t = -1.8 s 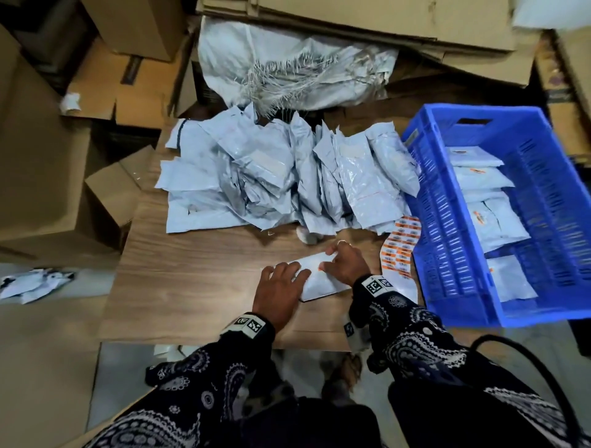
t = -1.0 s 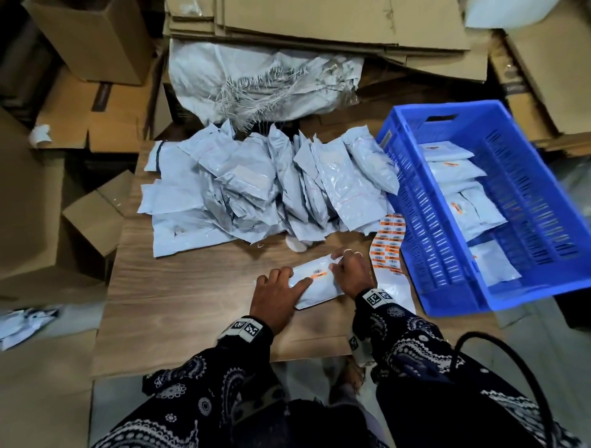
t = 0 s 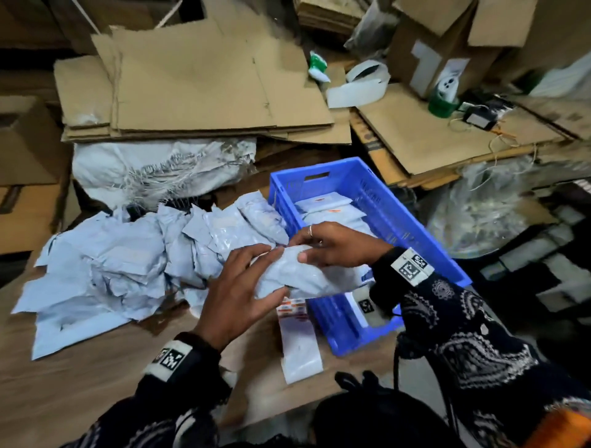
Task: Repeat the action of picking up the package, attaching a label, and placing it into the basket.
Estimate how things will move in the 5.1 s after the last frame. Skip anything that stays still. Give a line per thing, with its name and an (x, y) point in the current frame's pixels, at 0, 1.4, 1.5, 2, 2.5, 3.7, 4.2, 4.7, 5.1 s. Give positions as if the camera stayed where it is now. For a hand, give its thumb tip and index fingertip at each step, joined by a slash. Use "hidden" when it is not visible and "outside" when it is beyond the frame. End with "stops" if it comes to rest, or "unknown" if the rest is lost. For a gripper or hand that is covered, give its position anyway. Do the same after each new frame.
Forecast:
small white mailer package: (305, 274) (372, 297) stops
long white mailer package: (231, 233) (231, 233) (231, 233) (239, 242) (217, 291) (196, 363) stops
strip of orange barcode labels: (297, 333) (297, 333) (297, 333) (297, 333) (297, 333) (290, 314) (289, 318) (286, 319) (283, 319)
left hand: (285, 290)/(279, 252) (251, 310)/(255, 300) (243, 312)/(247, 300) (123, 373)/(133, 360) (185, 296)/(195, 300) (283, 379)/(281, 369) (273, 367)/(276, 344) (272, 358)/(274, 344) (271, 359)/(274, 352)
right hand: (299, 256)/(292, 248) (325, 232)/(328, 233) (293, 237)/(297, 236) (243, 286)/(242, 270) (207, 337)/(197, 313) (306, 352)/(314, 324) (305, 340)/(310, 319) (294, 355)/(294, 343) (292, 354)/(292, 346)

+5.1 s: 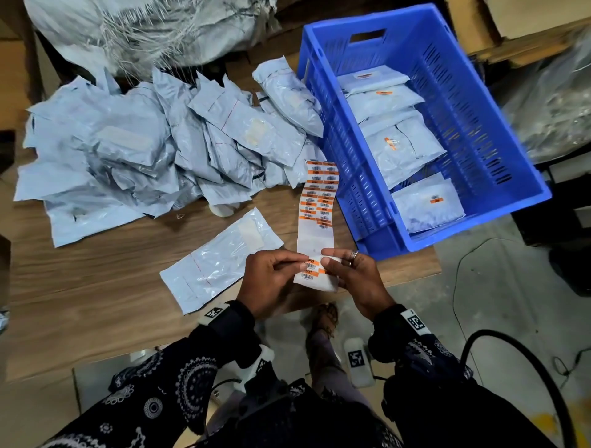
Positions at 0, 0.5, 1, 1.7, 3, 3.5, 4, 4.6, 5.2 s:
small orange barcode label: hidden hidden (306, 266) hidden (298, 261) (254, 257) (250, 237) (251, 239) (251, 245)
left hand: (303, 265)/(306, 258) (301, 265)/(304, 265) (308, 272)/(305, 251) (307, 270)/(309, 265) (292, 264)/(296, 256) (240, 257)/(243, 245) (217, 279)/(229, 276) (223, 283)/(244, 259) (227, 269)/(246, 255)
right hand: (325, 261)/(324, 253) (323, 262)/(321, 255) (322, 267)/(323, 251) (322, 269)/(324, 252) (334, 270)/(339, 252) (262, 248)/(262, 252) (252, 237)/(252, 236) (250, 245)/(253, 241) (253, 229)/(252, 224)

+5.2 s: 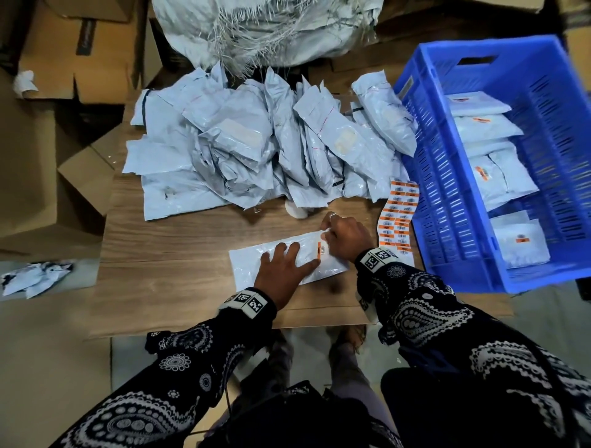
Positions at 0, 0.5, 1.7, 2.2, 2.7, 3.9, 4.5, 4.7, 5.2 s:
long white mailer package: (288, 262) (288, 265) (340, 256) (547, 232) outside (532, 237) stops
long white mailer package: (340, 134) (340, 134) (340, 134) (340, 134) (340, 134) (340, 134) (329, 122) (331, 121) (344, 177)
small orange barcode label: (320, 250) (321, 251) (370, 229) (546, 198) hidden hidden hidden hidden (550, 235)
left hand: (297, 271)/(315, 260) (265, 276)/(289, 252) (303, 251)/(302, 220) (468, 212)/(466, 207) (549, 186)/(551, 176) (386, 192)/(392, 187) (243, 205)/(250, 202) (240, 200)/(246, 194) (307, 200)/(303, 175)
right hand: (326, 235)/(325, 230) (317, 243)/(327, 234) (372, 232)/(372, 228) outside (583, 187)/(580, 176) (454, 146)/(460, 137) (331, 154)/(340, 131) (352, 133)/(350, 130) (348, 194)/(345, 183)

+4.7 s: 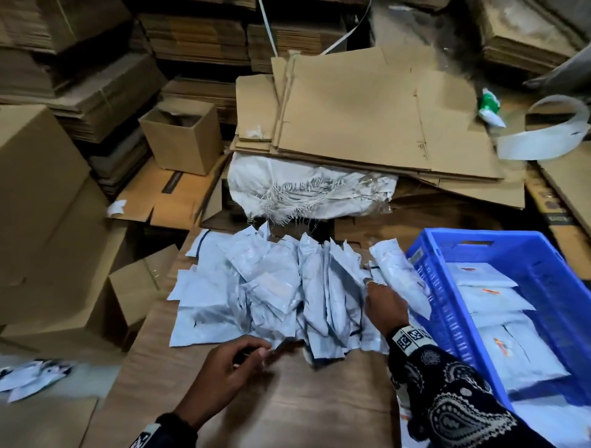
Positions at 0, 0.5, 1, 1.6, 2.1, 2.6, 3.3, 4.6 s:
long white mailer package: (351, 277) (361, 341) (366, 370) (391, 367) (308, 444) (311, 431) (315, 432) (332, 437)
white mailer with black stripe: hidden (341, 420) (332, 441) (288, 420) (233, 412) (218, 414) stops
strip of orange barcode labels: (404, 411) (404, 411) (404, 411) (404, 411) (404, 411) outside (408, 431) (425, 427)
left hand: (264, 351)/(271, 347) (325, 362)/(324, 334) (344, 420)/(333, 420) (269, 420)/(274, 433) (240, 413)/(241, 396) outside outside outside
right hand: (370, 292)/(368, 287) (365, 359)/(362, 346) (369, 389)/(365, 374) (403, 397)/(395, 392) outside outside (396, 387)/(406, 366) outside

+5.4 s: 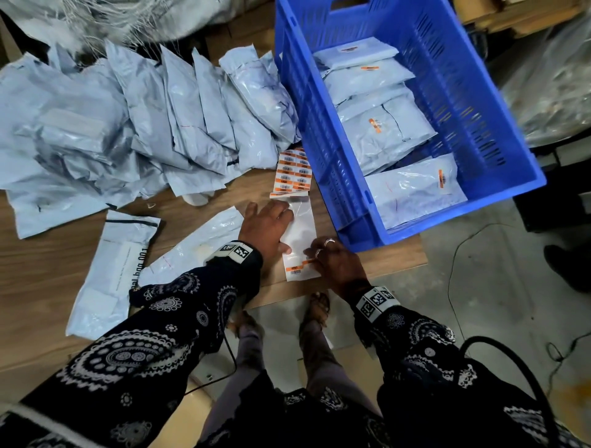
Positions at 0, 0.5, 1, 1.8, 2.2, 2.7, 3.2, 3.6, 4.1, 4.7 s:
long white mailer package: (194, 250) (194, 250) (189, 259) (188, 265) (183, 264) (188, 262) (189, 264) (188, 253) (257, 184) (435, 157)
small orange barcode label: (307, 263) (305, 256) (302, 248) (213, 262) (211, 262) (216, 259) (213, 260) (204, 246) (303, 209) (435, 159)
left hand: (288, 248)/(289, 214) (288, 248)/(290, 213) (240, 251)/(240, 230) (179, 299)/(179, 270) (186, 297)/(198, 272) (179, 294)/(197, 274) (178, 291)/(185, 260) (170, 265)/(178, 246) (252, 183)/(257, 153) (283, 212)/(279, 208)
right hand: (313, 264)/(309, 255) (318, 264)/(317, 262) (307, 246)/(302, 236) (209, 258)/(206, 257) (206, 259)/(206, 249) (215, 251)/(212, 244) (229, 235)/(218, 238) (247, 223)/(239, 222) (280, 162)/(264, 144) (431, 134)/(437, 128)

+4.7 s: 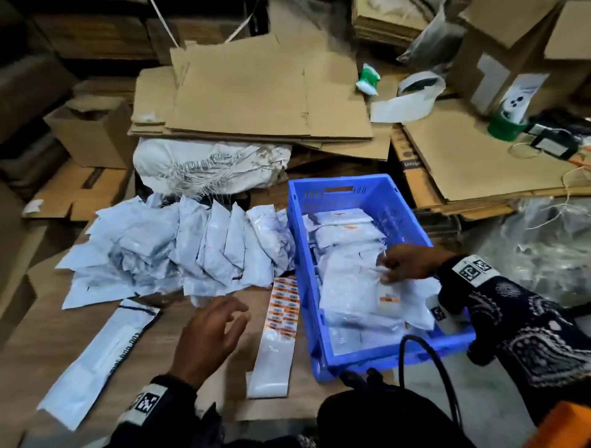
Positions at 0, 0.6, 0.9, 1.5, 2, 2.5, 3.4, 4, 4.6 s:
long white mailer package: (377, 296) (377, 322) stops
white mailer with black stripe: (100, 362) (100, 362) (100, 362) (115, 348) (140, 325) (189, 334) (197, 330) (192, 334) (188, 341)
small orange barcode label: (389, 299) (396, 327) stops
left hand: (247, 316)/(247, 313) (238, 341)/(237, 337) (207, 324)/(208, 320) (107, 366)/(88, 337) (116, 348)/(123, 333) (169, 360)/(183, 338) (132, 353)/(151, 334) (129, 327)/(141, 329) (156, 340)/(158, 324)
right hand: (381, 279)/(385, 274) (373, 297)/(374, 285) (300, 248)/(304, 240) (165, 352)/(182, 347) (169, 329)/(179, 329) (225, 317)/(231, 320) (247, 328)/(245, 317) (247, 307)/(246, 308) (272, 327)/(273, 322)

